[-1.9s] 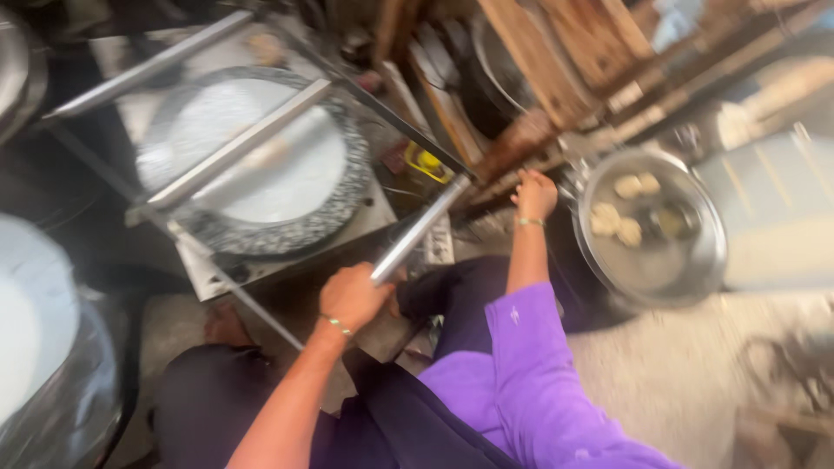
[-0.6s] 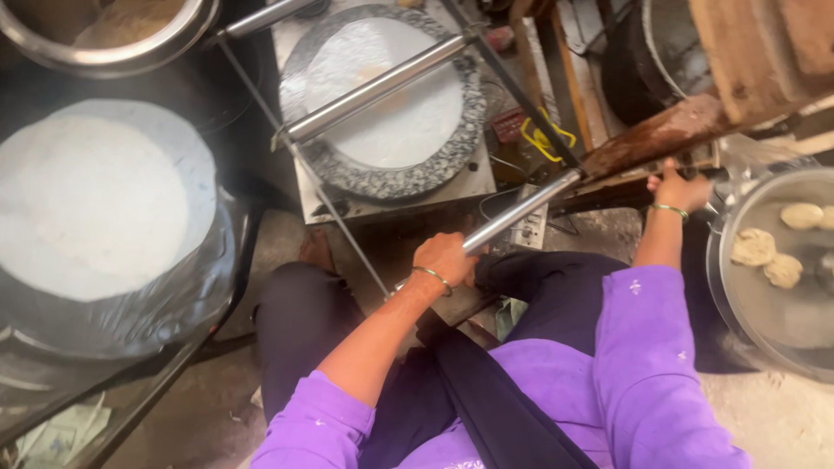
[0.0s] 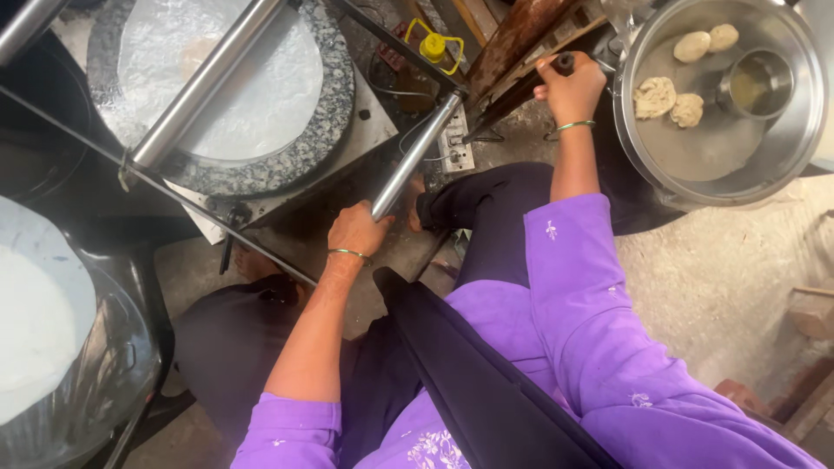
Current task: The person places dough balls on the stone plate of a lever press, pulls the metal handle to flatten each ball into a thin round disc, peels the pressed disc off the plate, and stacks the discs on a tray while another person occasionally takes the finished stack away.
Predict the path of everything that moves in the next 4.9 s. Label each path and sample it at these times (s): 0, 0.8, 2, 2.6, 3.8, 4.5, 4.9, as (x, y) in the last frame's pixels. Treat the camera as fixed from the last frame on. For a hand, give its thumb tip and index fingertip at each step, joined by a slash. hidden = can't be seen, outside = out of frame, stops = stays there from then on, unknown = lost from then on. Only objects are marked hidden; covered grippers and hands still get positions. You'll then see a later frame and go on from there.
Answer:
metal roller press frame with handle: (208, 81) (211, 72) (214, 64) (211, 69) (215, 67) (212, 76) (212, 76)
right hand: (541, 59)/(548, 64) (525, 52)/(532, 54) (508, 54)/(520, 66) (508, 57)/(518, 64) (502, 57)/(511, 61) (528, 66)/(535, 69) (532, 65)/(538, 66)

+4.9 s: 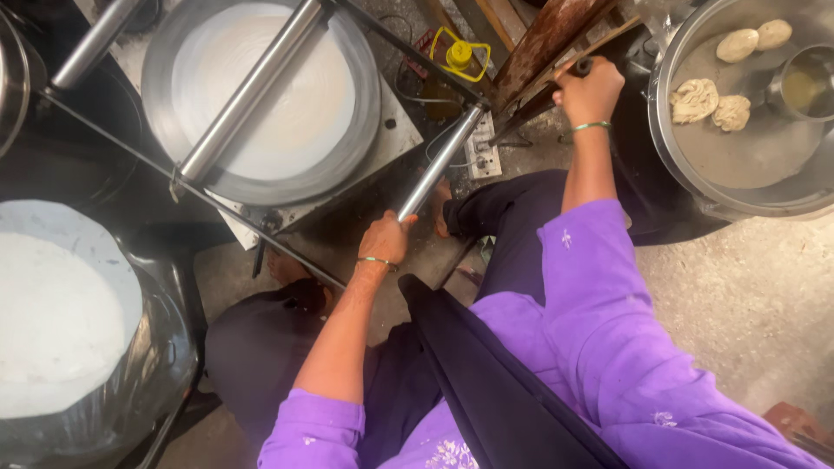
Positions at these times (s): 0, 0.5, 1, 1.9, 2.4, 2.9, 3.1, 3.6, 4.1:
metal roller press frame with handle: (250, 91) (251, 83) (247, 79) (243, 75) (238, 81) (235, 73) (225, 74) (218, 77) (214, 82)
left hand: (414, 216)/(393, 225) (418, 209)/(398, 218) (421, 203)/(404, 214) (420, 200)/(406, 210) (244, 192)/(235, 198) (260, 239)/(250, 237) (235, 225)/(229, 220) (246, 204)/(235, 200) (224, 196)/(213, 188)
right hand: (562, 68)/(569, 69) (584, 30)/(595, 32) (600, 15)/(662, 14) (613, 2)/(653, 2) (449, 150)/(440, 120) (417, 186)/(409, 184) (412, 188)/(407, 183) (418, 189)/(409, 180) (396, 201)/(394, 180)

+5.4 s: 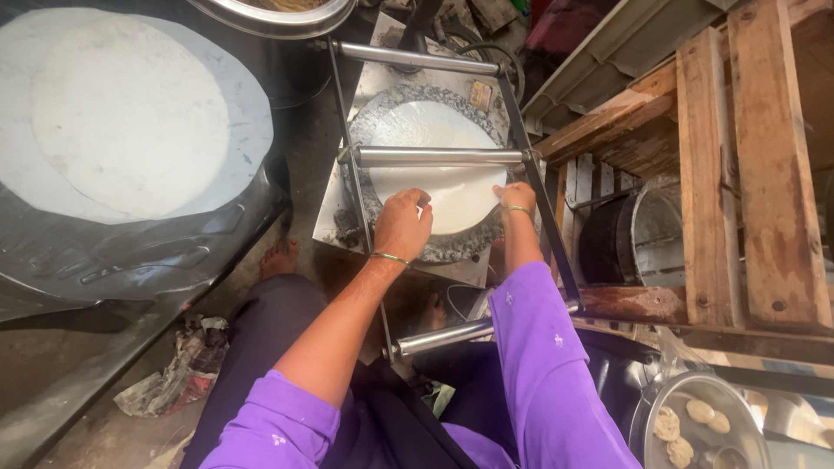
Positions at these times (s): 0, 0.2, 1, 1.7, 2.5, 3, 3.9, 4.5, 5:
round translucent plastic sheet: (437, 167) (438, 168) (439, 180) (443, 215) (445, 215) (509, 235) (543, 213) (512, 218) (473, 239)
round translucent plastic sheet: (437, 172) (438, 173) (438, 184) (440, 221) (448, 226) (468, 189) (178, 14) (77, 176) (77, 176)
flattened dough disc: (440, 180) (437, 182) (438, 191) (438, 222) (445, 226) (461, 207) (175, 9) (92, 186) (92, 186)
left hand: (428, 208)/(424, 201) (436, 214)/(431, 208) (445, 223)/(438, 214) (472, 238)/(472, 239) (453, 233)/(451, 232) (439, 175)/(444, 176) outside (316, 145)/(284, 137) (427, 203)/(386, 205)
right hand: (491, 183)/(502, 182) (501, 190)/(505, 190) (495, 200)/(487, 203) (490, 229)/(479, 229) (483, 239)/(477, 235) (542, 244)/(539, 226) (568, 233)/(564, 208) (537, 223)/(535, 202) (523, 263)/(522, 250)

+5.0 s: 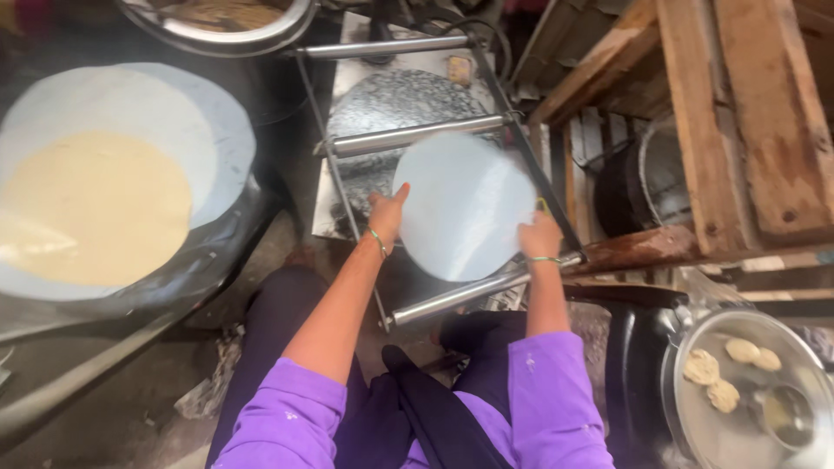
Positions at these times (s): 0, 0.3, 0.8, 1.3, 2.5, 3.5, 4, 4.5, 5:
round translucent plastic sheet: (464, 206) (456, 204) (425, 147) (427, 153) (418, 152) (418, 152) (417, 145) (421, 178) (421, 178)
round translucent plastic sheet: hidden hidden hidden hidden hidden hidden outside (345, 91) (309, 79)
crumpled dough piece: hidden hidden hidden hidden hidden hidden outside outside (289, 48)
left hand: (410, 178)/(378, 189) (408, 179)/(375, 183) (396, 168)/(369, 176) (401, 175)/(377, 177) (381, 190)/(385, 183) (397, 189)/(389, 184) (407, 176)/(395, 175) (382, 153)/(355, 125) (331, 154)/(306, 141)
right hand: (526, 224)/(524, 212) (515, 230)/(511, 214) (475, 178)/(476, 167) (472, 187)/(469, 177) (529, 207)/(532, 207) outside/(797, 363) (411, 166)/(430, 139) (420, 157)/(424, 142) (435, 208)/(433, 178)

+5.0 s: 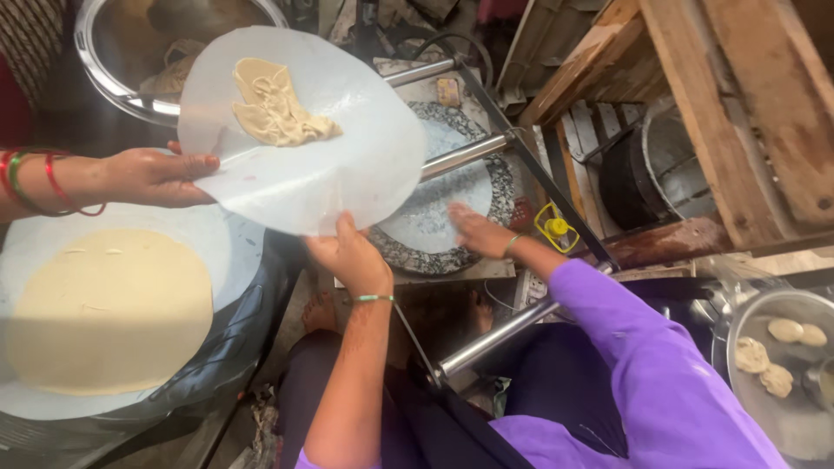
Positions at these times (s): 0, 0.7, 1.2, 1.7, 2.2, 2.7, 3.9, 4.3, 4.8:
round translucent plastic sheet: (302, 133) (384, 154) (450, 192) (455, 178) (436, 208) (427, 221) (426, 199) (377, 192) (359, 210)
crumpled dough piece: (278, 107) (355, 114) (440, 148) (528, 183) (488, 205) (469, 205) (499, 212) (467, 219) (701, 332)
left hand: (344, 214)/(315, 203) (366, 189)/(376, 176) (417, 204)/(428, 199) (427, 214)/(438, 210) (408, 206)/(417, 195) (397, 206)/(414, 192) (388, 209)/(404, 193) (357, 226)/(391, 204) (369, 242)/(379, 202)
right hand: (450, 239)/(442, 207) (352, 134)/(365, 122) (449, 137)/(448, 150) (552, 160)/(535, 155) (490, 193)/(485, 179) (449, 206)/(456, 188) (513, 190)/(497, 187) (443, 220)/(438, 207) (727, 305)/(706, 294)

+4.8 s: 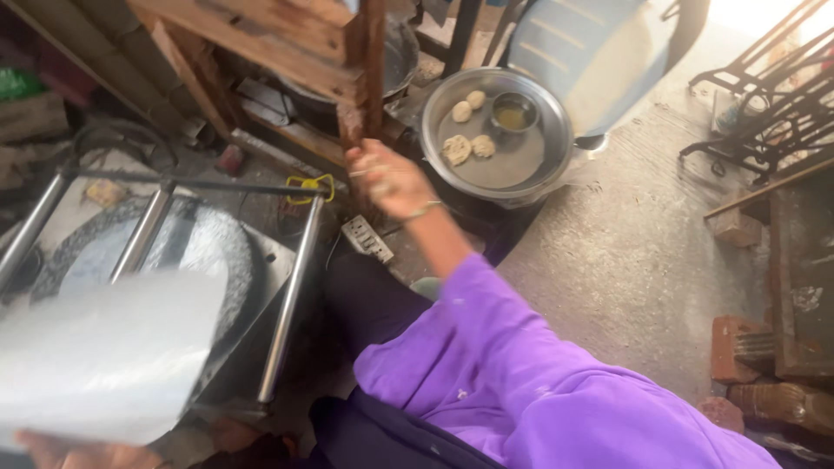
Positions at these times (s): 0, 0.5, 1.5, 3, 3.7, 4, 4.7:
round translucent plastic sheet: (104, 358) (169, 368) (586, 77) (592, 53) (443, 103) (344, 177) (357, 169)
crumpled dough piece: (371, 180) (535, 138) hidden (537, 154) (537, 154) (537, 154) hidden
small dough ball: (476, 99) (476, 99) (476, 99) (476, 99) (476, 99) (476, 99) (490, 88)
left hand: (25, 413)/(22, 370) (88, 351)/(77, 332) (368, 239)/(353, 228) (156, 429)/(160, 419) (402, 218)/(362, 205) (331, 241)/(319, 233) (342, 231)/(336, 223)
right hand: (377, 144)/(363, 150) (511, 138)/(524, 136) (683, 28)/(673, 24) (653, 42)/(652, 30) (516, 111)/(509, 94) (459, 116)/(458, 112) (501, 78)/(479, 90)

